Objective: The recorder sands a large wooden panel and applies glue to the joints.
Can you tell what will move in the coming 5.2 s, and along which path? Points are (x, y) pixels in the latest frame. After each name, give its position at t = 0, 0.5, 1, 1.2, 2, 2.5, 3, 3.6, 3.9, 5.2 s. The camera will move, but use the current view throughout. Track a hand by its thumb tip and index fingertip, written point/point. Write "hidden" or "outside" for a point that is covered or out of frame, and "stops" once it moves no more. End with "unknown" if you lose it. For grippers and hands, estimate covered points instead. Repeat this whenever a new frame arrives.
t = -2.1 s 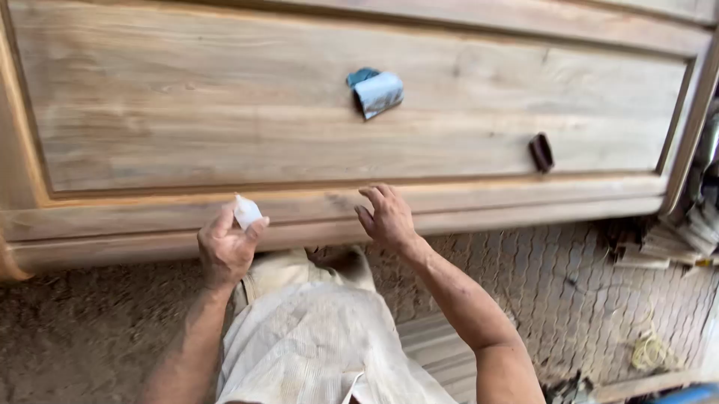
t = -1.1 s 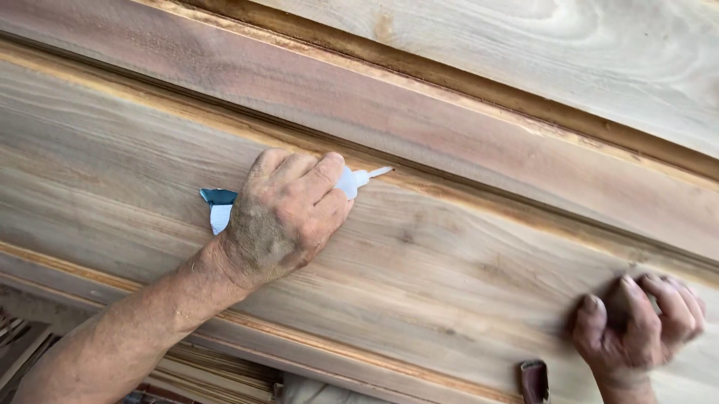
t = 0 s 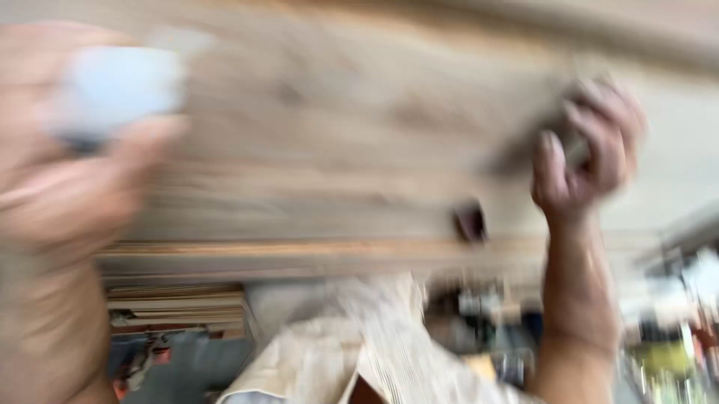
small white glue bottle: (121, 92) (77, 269) (30, 233) (52, 225) outside (16, 233) (11, 238) (31, 220) (12, 236) outside
folded maroon sandpaper: (470, 221) (455, 291) (262, 34) (285, 32) (234, 46) (259, 31) (249, 35) (280, 47) (374, 66) (490, 117)
left hand: (116, 80)/(152, 93) (110, 279)/(54, 247) (56, 226)/(30, 233) (73, 216)/(45, 223) (46, 255)/outside (37, 231)/(28, 247) (43, 228)/outside (59, 215)/(36, 226) (43, 232)/(22, 242) outside
right hand: (549, 133)/(562, 117) (448, 284)/(461, 283) (168, 48)/(232, 29) (205, 18)/(242, 31) (154, 42)/(176, 36) (193, 15)/(192, 35) (182, 15)/(181, 26) (209, 28)/(222, 20) (326, 33)/(331, 35) (482, 73)/(498, 98)

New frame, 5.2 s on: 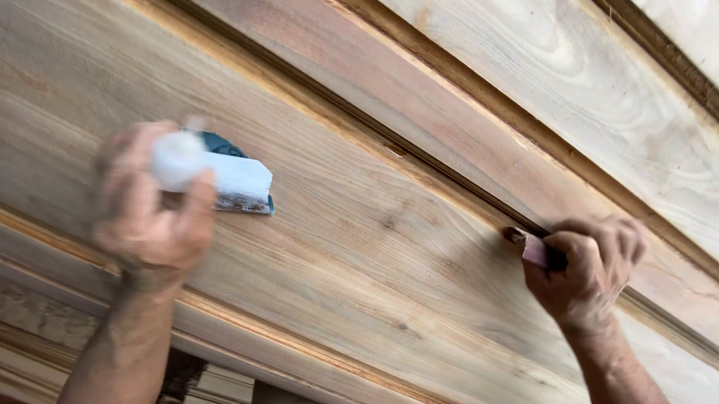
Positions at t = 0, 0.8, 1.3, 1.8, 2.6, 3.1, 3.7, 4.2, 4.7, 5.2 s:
small white glue bottle: (180, 159) (126, 142) (126, 139) (104, 134) (121, 142) (130, 142) (135, 138) (126, 133) (243, 252) (302, 293)
folded maroon sandpaper: (537, 250) (391, 171) (392, 163) (395, 162) (405, 175) (497, 238) (416, 159) (405, 148) (576, 275) (457, 339)
left hand: (195, 157)/(178, 181) (141, 145)/(116, 168) (133, 140)/(118, 153) (116, 142)/(108, 157) (134, 145)/(119, 160) (142, 142)/(118, 169) (149, 141)/(132, 134) (138, 138)/(119, 158) (253, 263)/(234, 243) (234, 309)/(218, 318)
right hand: (544, 220)/(554, 240) (404, 155)/(400, 154) (402, 156)/(397, 145) (401, 149)/(399, 135) (419, 165)/(414, 155) (495, 230)/(506, 226) (410, 139)/(425, 156) (393, 127)/(417, 158) (556, 270)/(567, 278) (467, 330)/(470, 337)

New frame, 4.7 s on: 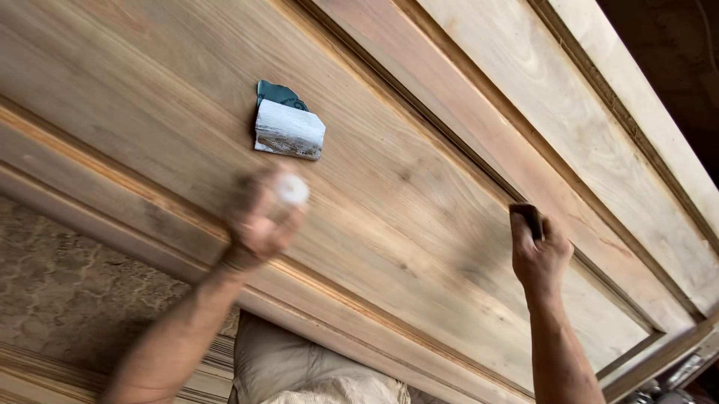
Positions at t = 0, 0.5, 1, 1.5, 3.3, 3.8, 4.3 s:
small white glue bottle: (290, 191) (328, 231) stops
folded maroon sandpaper: (528, 220) (450, 263) (370, 196) (412, 117) (434, 138) (414, 111) (437, 141)
left hand: (301, 197)/(293, 177) (292, 228)/(276, 236) (343, 213)/(328, 197) (417, 126)/(387, 99) (443, 130)/(427, 116) (427, 111)/(410, 105) (437, 135)/(452, 109)
right hand: (515, 218)/(522, 224) (458, 255)/(458, 263) (387, 207)/(394, 192) (470, 252)/(488, 250) (427, 304)/(431, 307) (436, 297)/(425, 303) (443, 283)/(471, 277)

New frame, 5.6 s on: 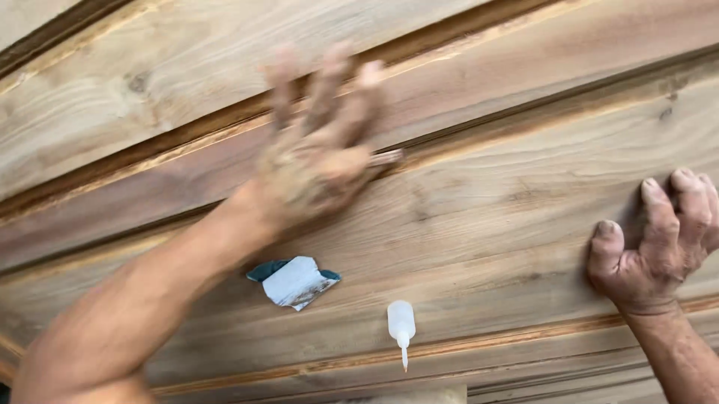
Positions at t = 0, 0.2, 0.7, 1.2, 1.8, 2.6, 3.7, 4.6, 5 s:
folded maroon sandpaper: (384, 159) (332, 165) (320, 179) (320, 173) (395, 159) (706, 72) (489, 129) outside outside
left hand: (365, 132)/(364, 105) (350, 142)/(326, 114) (334, 172)/(312, 167) (326, 172)/(303, 154) (407, 139)/(385, 136) (712, 59)/outside (506, 117)/(454, 114) outside outside
right hand: (610, 216)/(645, 181) (618, 217)/(656, 178) (613, 224)/(650, 192) (619, 218)/(654, 184) (618, 215)/(653, 177) (604, 220)/(654, 183) outside outside outside

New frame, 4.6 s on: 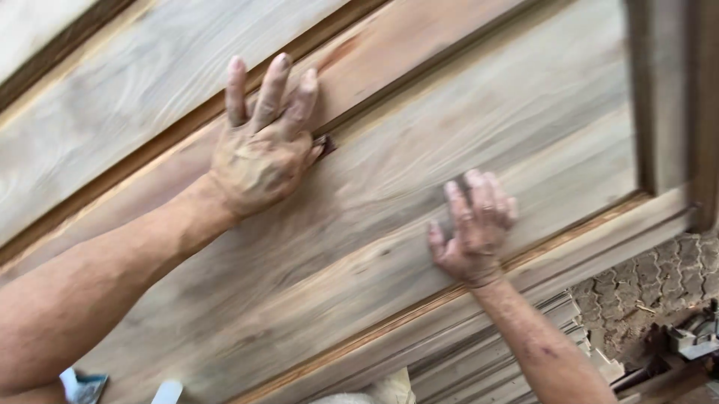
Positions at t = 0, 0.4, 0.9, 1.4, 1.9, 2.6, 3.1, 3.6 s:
folded maroon sandpaper: (324, 146) (459, 60) (301, 160) outside outside (474, 52) (340, 147) (443, 90)
left hand: (316, 133)/(310, 122) (454, 61)/(418, 75) (302, 159)/(279, 135) outside outside (490, 42)/(443, 57) (307, 114)/(350, 74) (436, 89)/(417, 81)
right hand: (433, 215)/(449, 180) (433, 227)/(450, 185) (508, 188)/(528, 147) (505, 187)/(526, 145) (506, 185)/(524, 143) (509, 185)/(528, 141) (513, 185)/(534, 147) (503, 191)/(518, 155)

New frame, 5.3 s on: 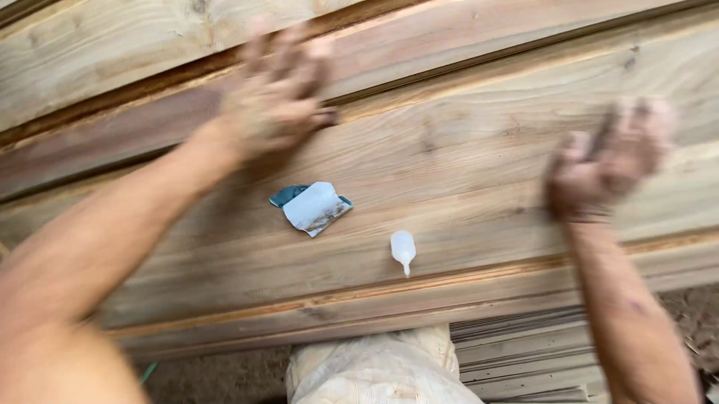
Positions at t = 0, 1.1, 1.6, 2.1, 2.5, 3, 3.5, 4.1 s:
folded maroon sandpaper: (326, 117) (501, 72) (101, 174) (134, 347) outside outside outside outside
left hand: (341, 109)/(324, 86) (497, 73)/(492, 84) (103, 168)/(72, 172) (106, 338)/(148, 323) outside outside outside outside
right hand: (596, 131)/(638, 95) (489, 128)/(518, 91) (522, 134)/(522, 141) (510, 138)/(525, 116) outside outside outside outside

